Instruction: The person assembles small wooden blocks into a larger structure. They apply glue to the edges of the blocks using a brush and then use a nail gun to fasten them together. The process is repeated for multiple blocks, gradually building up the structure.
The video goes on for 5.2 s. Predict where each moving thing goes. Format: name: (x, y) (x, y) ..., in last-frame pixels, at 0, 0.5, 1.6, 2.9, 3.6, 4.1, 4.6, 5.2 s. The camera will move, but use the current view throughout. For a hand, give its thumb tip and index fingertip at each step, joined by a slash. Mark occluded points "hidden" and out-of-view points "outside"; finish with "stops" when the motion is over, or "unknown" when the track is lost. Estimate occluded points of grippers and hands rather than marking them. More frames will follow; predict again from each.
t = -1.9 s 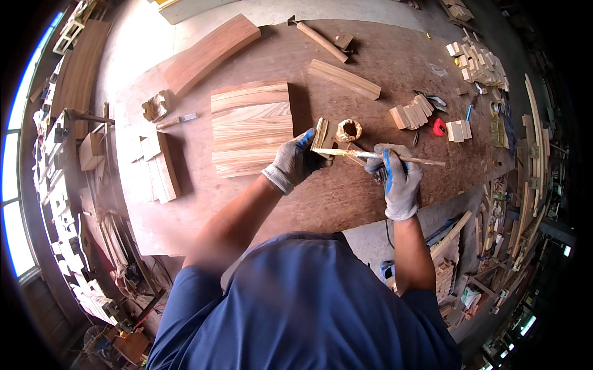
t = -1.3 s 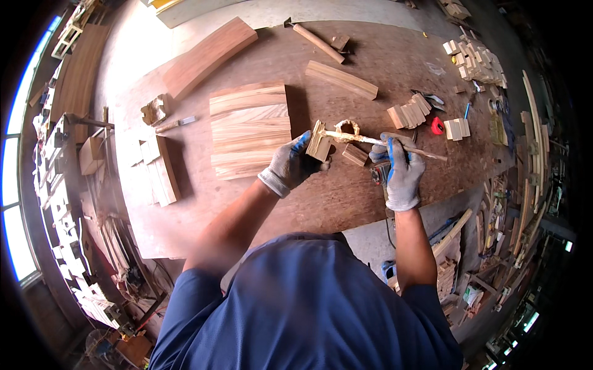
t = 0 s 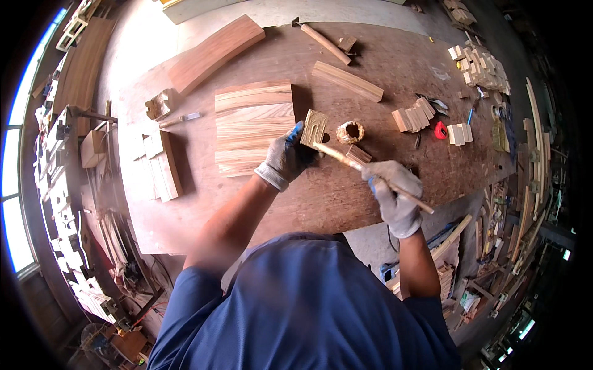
long glue brush: (373, 175) (366, 180) (361, 174) (395, 131) (383, 124) stops
small wooden block: (314, 129) (311, 128) (309, 124) (292, 135) (288, 155) (290, 155) (292, 164) (293, 164)
left hand: (298, 125)/(318, 127) (295, 120)/(316, 125) (295, 118)/(312, 119) (288, 134)/(293, 127) (284, 164)/(287, 145) (286, 164)/(289, 144) (289, 172)/(294, 158) (287, 172)/(293, 158)
right hand: (376, 178)/(372, 174) (370, 188)/(360, 179) (364, 186)/(353, 177) (391, 127)/(389, 127) (338, 189)/(346, 189) (333, 197)/(339, 198) (380, 195)/(397, 181) (384, 197)/(400, 182)

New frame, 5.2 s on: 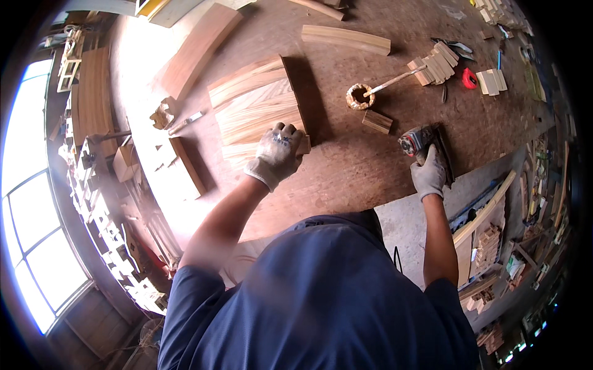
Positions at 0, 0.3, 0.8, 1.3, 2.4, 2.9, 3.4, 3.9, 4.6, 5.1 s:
small wooden block: (302, 143) (301, 144) (300, 144) (301, 144) (301, 144) (294, 143) (289, 142) (292, 140) (283, 148) (288, 145)
gray and red nail gun: (422, 146) (405, 147) (351, 147) (349, 147) (350, 147) (354, 114) (270, 106) (243, 121) (232, 136) (233, 137)
left hand: (298, 152)/(301, 137) (298, 152)/(300, 138) (299, 153)/(301, 136) (299, 154)/(301, 137) (300, 153)/(302, 137) (312, 141)/(310, 134) (331, 141)/(326, 133) (336, 128)/(335, 116) (320, 124)/(323, 97) (319, 110)/(315, 87)
right hand: (415, 161)/(431, 143) (403, 167)/(408, 159) (353, 161)/(354, 153) (351, 162)/(352, 155) (351, 163)/(352, 153) (355, 137)/(356, 120) (290, 122)/(294, 111) (268, 129)/(279, 121) (258, 135)/(270, 128) (260, 134)/(270, 128)

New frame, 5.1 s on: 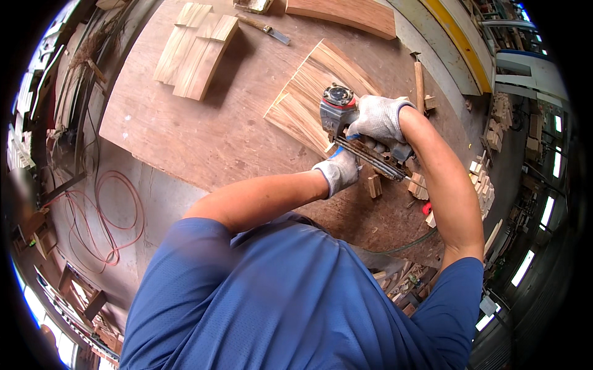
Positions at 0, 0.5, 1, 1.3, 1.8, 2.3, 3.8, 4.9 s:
small wooden block: (331, 149) (334, 148) hidden hidden hidden (293, 110) (311, 103) (311, 103)
small wooden block: (374, 186) (374, 186) (374, 186) (374, 186) (374, 186) (374, 186) (368, 181) (378, 203)
gray and red nail gun: (340, 114) (384, 124) (408, 226) (398, 226) (421, 243) stops
long curved wooden strip: (306, 121) (306, 121) (317, 120) (311, 129) (334, 147) (314, 134) (325, 125) (325, 125)
left hand: (368, 151)/(377, 136) (347, 172)/(347, 167) (322, 146)/(329, 143) (321, 146)/(327, 143) (338, 135)/(329, 125) (289, 107)/(285, 107) (331, 195)/(326, 190) (361, 197)/(364, 195)
right hand: (352, 134)/(358, 137) (382, 149)/(384, 142) (375, 228)/(382, 231) (370, 227)/(388, 225) (338, 203)/(352, 194) (327, 160)/(330, 158) (357, 186)/(372, 181) (368, 190)/(364, 188)

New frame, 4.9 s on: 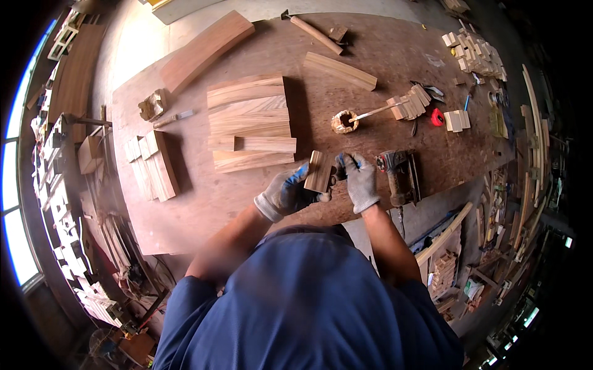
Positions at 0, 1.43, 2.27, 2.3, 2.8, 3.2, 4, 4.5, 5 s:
long glue brush: (378, 110) (378, 110) (378, 111) (378, 110) (381, 113) (379, 117) (390, 126) (387, 131) (378, 134)
small wooden block: (319, 172) (325, 162) (312, 146) (313, 146) (310, 148) (312, 149) (312, 146) (315, 140) (321, 144)
left hand: (311, 176)/(327, 169) (315, 167)/(317, 154) (297, 140)/(317, 140) (297, 139)/(317, 139) (294, 141)/(314, 140) (296, 140)/(315, 141) (297, 139)/(316, 139) (303, 132)/(319, 132) (308, 135)/(327, 134)
right hand: (341, 158)/(337, 159) (341, 160)/(343, 162) (368, 117)/(371, 121) (368, 114)/(371, 119) (380, 106)/(376, 112) (365, 112)/(364, 117) (398, 119)/(388, 122) (409, 126)/(397, 128) (392, 129)/(379, 129)

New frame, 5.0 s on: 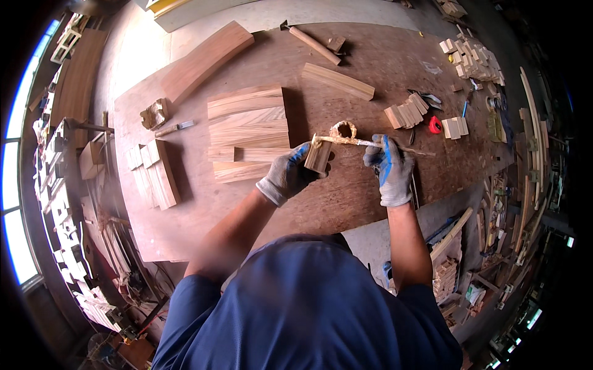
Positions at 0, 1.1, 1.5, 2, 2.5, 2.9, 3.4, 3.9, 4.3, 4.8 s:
long glue brush: (374, 144) (372, 156) (374, 156) (378, 151) (361, 177) (375, 158) (360, 171) (360, 171) (360, 165) (362, 157)
small wooden block: (318, 154) (314, 149) (313, 150) (310, 149) (305, 143) (307, 146) (303, 142) (303, 138) stops
left hand: (306, 146)/(324, 145) (301, 140)/(319, 140) (304, 143)/(318, 140) (299, 139)/(318, 139) (293, 137)/(311, 135) (311, 155)/(314, 139) (297, 142)/(308, 137) (303, 144)/(310, 134) (289, 131)/(309, 130) (286, 128)/(308, 128)
right hand: (389, 139)/(376, 139) (378, 151)/(367, 149) (379, 151)/(369, 149) (385, 148)/(375, 144) (362, 177)/(359, 172) (378, 158)/(373, 153) (362, 176)/(354, 168) (364, 177)/(356, 168) (363, 170)/(357, 162) (369, 158)/(361, 149)

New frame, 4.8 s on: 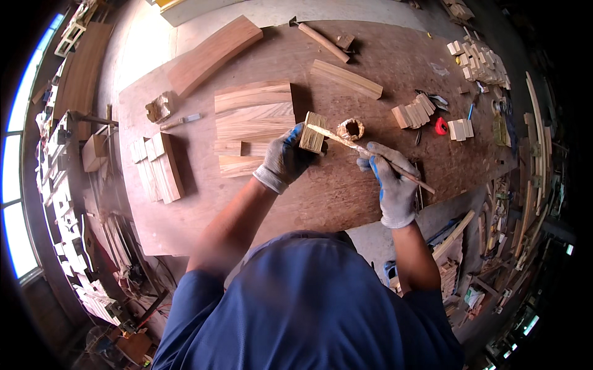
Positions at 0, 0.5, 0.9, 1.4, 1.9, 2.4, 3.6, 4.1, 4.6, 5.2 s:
long glue brush: (372, 155) (367, 168) (381, 166) (379, 127) (379, 117) stops
small wooden block: (313, 132) (312, 129) (306, 127) (275, 153) (286, 152) (290, 152) stops
gray and red nail gun: (418, 183) (418, 183) (418, 183) (418, 183) (418, 183) (418, 183) (408, 170) (403, 158) (387, 142) (373, 142)
left hand: (295, 124)/(317, 125) (293, 121)/(313, 120) (288, 120)/(308, 120) (279, 165)/(279, 155) (284, 161)/(292, 143) stops
right hand: (379, 157)/(371, 148) (369, 171)/(367, 160) (382, 168)/(380, 165) (368, 122)/(370, 127) (341, 193)/(349, 180) (338, 198)/(346, 182) (387, 191)/(406, 175) (377, 193)/(379, 183) (344, 173)/(340, 165) (337, 174)/(336, 168)

